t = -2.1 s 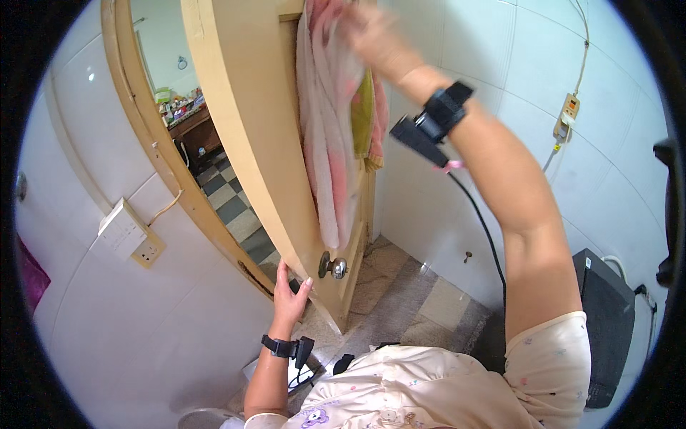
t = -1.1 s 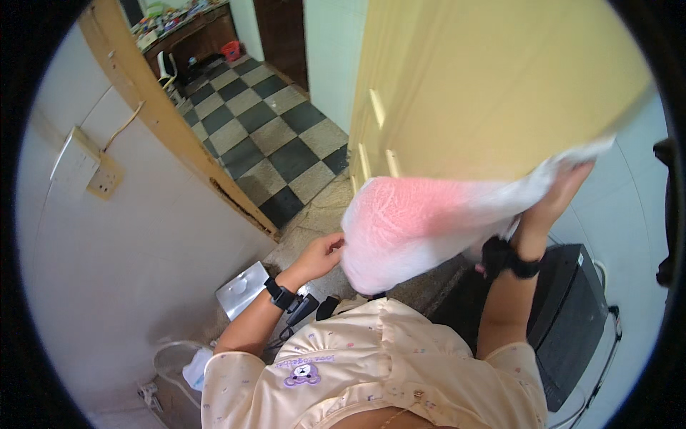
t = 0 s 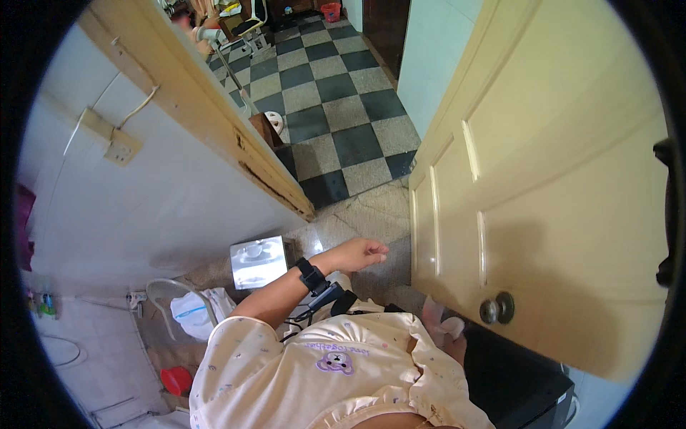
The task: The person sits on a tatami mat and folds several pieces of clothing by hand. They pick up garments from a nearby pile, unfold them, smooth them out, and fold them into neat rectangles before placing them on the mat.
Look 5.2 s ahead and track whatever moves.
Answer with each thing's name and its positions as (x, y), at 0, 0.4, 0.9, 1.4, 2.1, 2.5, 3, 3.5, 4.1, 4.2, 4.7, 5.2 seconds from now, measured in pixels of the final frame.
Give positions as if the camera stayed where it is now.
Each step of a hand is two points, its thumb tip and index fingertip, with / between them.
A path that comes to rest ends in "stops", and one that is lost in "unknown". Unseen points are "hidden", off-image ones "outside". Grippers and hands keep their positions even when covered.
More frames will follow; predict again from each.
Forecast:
pink and white towel: (439, 322) (443, 235) (382, 100) (369, 66) (349, 54) (346, 59) (349, 35) (352, 18) (330, 10) (328, 10) (316, 6) (294, 12)
left hand: (383, 259)/(387, 251) (384, 174)/(384, 175) (365, 85)/(381, 91) (363, 51)/(372, 52) (341, 44)/(360, 45) (332, 42)/(347, 46) (338, 22)/(342, 28) (294, 32)/(296, 40) (278, 6)/(282, 10) outside outside outside
right hand: (448, 333)/(451, 328) (444, 220)/(445, 223) (394, 89)/(387, 92) (379, 53)/(367, 57) (380, 20)/(353, 30) (362, 46)/(354, 55) (362, 37)/(357, 35) (355, 11)/(352, 12) (364, 35)/(365, 38) (359, 32)/(360, 35) (317, 4)/(317, 6) (297, 8)/(299, 10)

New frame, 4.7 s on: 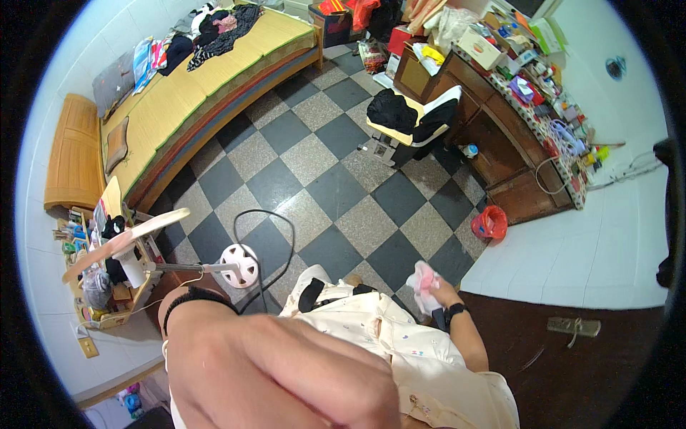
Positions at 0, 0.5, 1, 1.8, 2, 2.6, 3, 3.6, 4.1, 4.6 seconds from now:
pink and white towel: (424, 285) (410, 238) (415, 169) (348, 84) (328, 75) (253, 72) (194, 104) (120, 188) (127, 197) (125, 200)
left hand: outside outside outside (238, 53)/(244, 56) (222, 55)/(226, 57) (182, 89)/(186, 91) (152, 122)/(157, 122) (142, 174)/(145, 173) (158, 165)/(162, 163) (156, 173)/(152, 175)
right hand: (427, 289)/(430, 280) (414, 246)/(418, 241) (418, 172)/(419, 172) (349, 83)/(354, 85) (333, 73)/(337, 75) (252, 62)/(250, 67) (195, 92)/(194, 96) (117, 175)/(111, 183) (123, 185)/(119, 197) (122, 182)/(117, 195)

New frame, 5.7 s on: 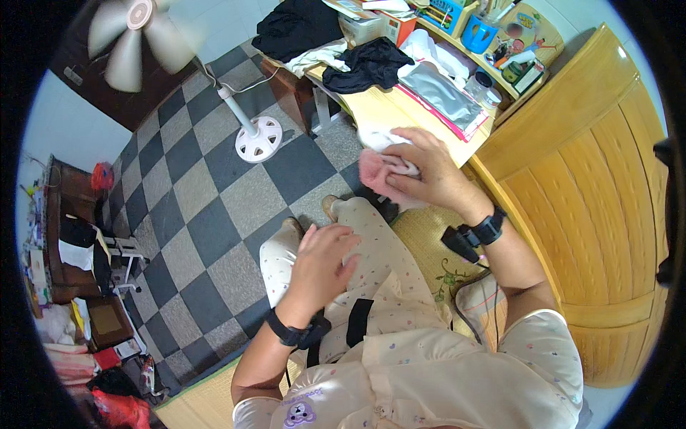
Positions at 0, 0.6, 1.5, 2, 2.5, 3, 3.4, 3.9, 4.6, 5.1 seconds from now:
pink and white towel: (386, 166) (383, 110) (407, 126) (407, 126) (407, 126) (407, 126) (407, 126) (392, 128) (359, 67) (362, 96)
black lace-trimmed garment: (368, 65) (368, 65) (368, 65) (374, 50) (373, 72) (347, 220) (288, 244) (281, 249) (284, 241) (311, 243)
left hand: (349, 259)/(351, 242) (312, 254)/(321, 252) (276, 246)/(302, 239) (281, 240)/(306, 235) (311, 195)/(311, 184) (282, 226)/(295, 222) (243, 212)/(269, 207) (229, 227)/(253, 222) (242, 248)/(260, 241) (268, 240)/(287, 232)
right hand: (392, 181)/(392, 152) (382, 129)/(376, 106) (397, 109)/(397, 92) (397, 20)/(402, 21) outside (418, 164)/(406, 165) (357, 241)/(345, 218) (407, 144)/(400, 125) (364, 83)/(357, 68) (367, 160)/(360, 137)

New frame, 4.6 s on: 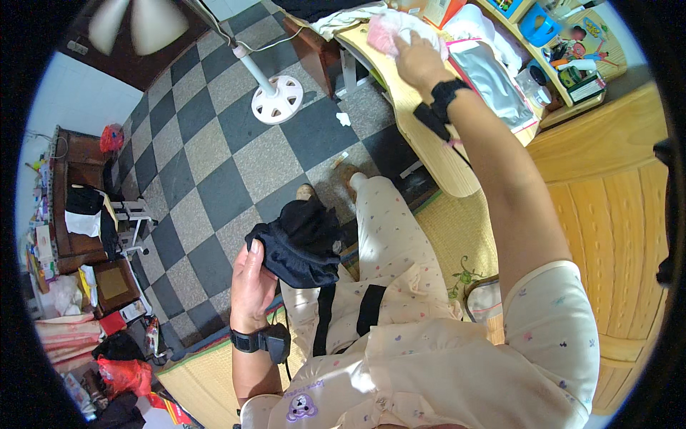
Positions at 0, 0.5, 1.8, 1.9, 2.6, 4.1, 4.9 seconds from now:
pink and white towel: (399, 34) (407, 75) (358, 80) (342, 85) (288, 228) (415, 51) (434, 59)
black lace-trimmed garment: (300, 242) (328, 241) (471, 129) stops
left hand: (252, 241)/(272, 231) (282, 241)/(304, 229) (273, 229)/(283, 221) (276, 226)/(284, 218) (243, 211)/(276, 184) (272, 252)/(284, 243) (281, 253)/(289, 243)
right hand: (402, 53)/(395, 35) (405, 151)/(399, 122) (368, 73)/(376, 52) (355, 74)/(364, 52) (306, 233)/(288, 193) (418, 74)/(432, 42) (390, 227)/(379, 212)

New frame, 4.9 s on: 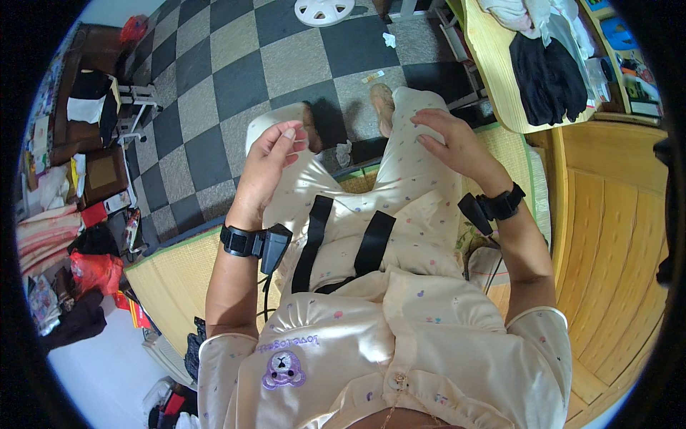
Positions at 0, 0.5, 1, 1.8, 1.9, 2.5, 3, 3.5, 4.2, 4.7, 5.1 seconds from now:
larger crumpled white tissue: (343, 152) (343, 152) (343, 152) (349, 158) (349, 158) (378, 84) (388, 55) (369, 83) (326, 98) (329, 149) (348, 150)
small crumpled white tissue: (389, 41) (389, 41) (389, 41) (389, 41) (389, 41) (389, 41) (388, 37) (361, 69) (305, 81) (299, 113) (307, 132)
small yellow-orange sachet: (373, 76) (373, 76) (373, 76) (373, 76) (373, 76) (372, 83) (381, 51) (359, 75) (310, 92) (312, 139) (320, 167)
left hand: (290, 130)/(301, 124) (289, 128)/(297, 125) (292, 119)/(296, 121) (300, 124)/(304, 121) (301, 125)/(306, 122) (305, 125)/(309, 125) (307, 116)/(312, 119) (309, 112)/(315, 117) (318, 116)/(318, 118) (292, 128)/(308, 120) (304, 132)/(316, 118)
right hand: (422, 140)/(414, 120) (344, 138)/(337, 128) (359, 148)/(363, 147) (344, 174)/(350, 163) (342, 172)/(347, 161) (383, 88)/(382, 79) (387, 53)/(389, 51) (369, 81)/(370, 79) (323, 102)/(326, 94) (328, 145)/(321, 134) (334, 164)/(323, 149)

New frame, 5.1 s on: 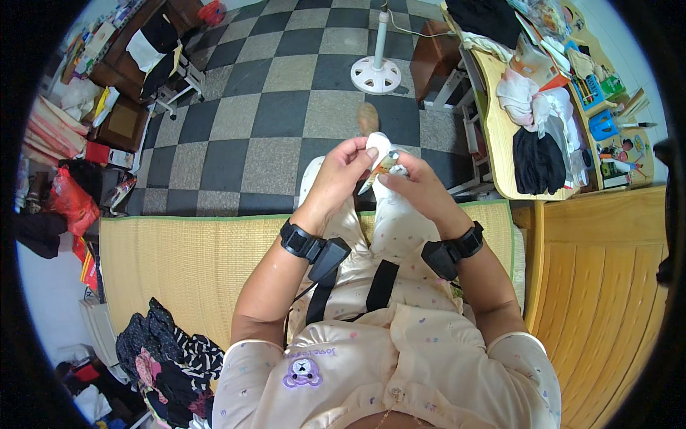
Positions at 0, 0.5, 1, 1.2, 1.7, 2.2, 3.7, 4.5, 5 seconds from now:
pink and white towel: (518, 98) (518, 98) (518, 98) (518, 98) (518, 98) (518, 98) (518, 98) (518, 98) (481, 82)
larger crumpled white tissue: (397, 171) (399, 165) (388, 167) (384, 167) (387, 177) (403, 158) (390, 170) (560, 105) (568, 137)
small crumpled white tissue: (377, 145) (365, 157) (354, 141) (359, 135) (368, 138) (384, 170) (414, 144) hidden hidden
small yellow-orange sachet: (378, 172) (392, 150) (375, 137) (369, 134) (379, 148) (379, 122) (414, 128) hidden hidden
left hand: (370, 148)/(377, 143) (346, 155)/(358, 150) (353, 166)/(356, 146) (363, 172)/(368, 154) (363, 174)/(374, 161) (366, 162)/(380, 167) (374, 145)/(368, 116) (350, 174)/(359, 170) (347, 177)/(355, 176)
right hand: (382, 178)/(375, 167) (388, 169)/(386, 158) (381, 168)/(379, 153) (373, 169)/(371, 151) (379, 177)/(372, 162) (413, 153)/(405, 135) (390, 161)/(391, 150) (560, 118)/(568, 107) (485, 93)/(482, 86)

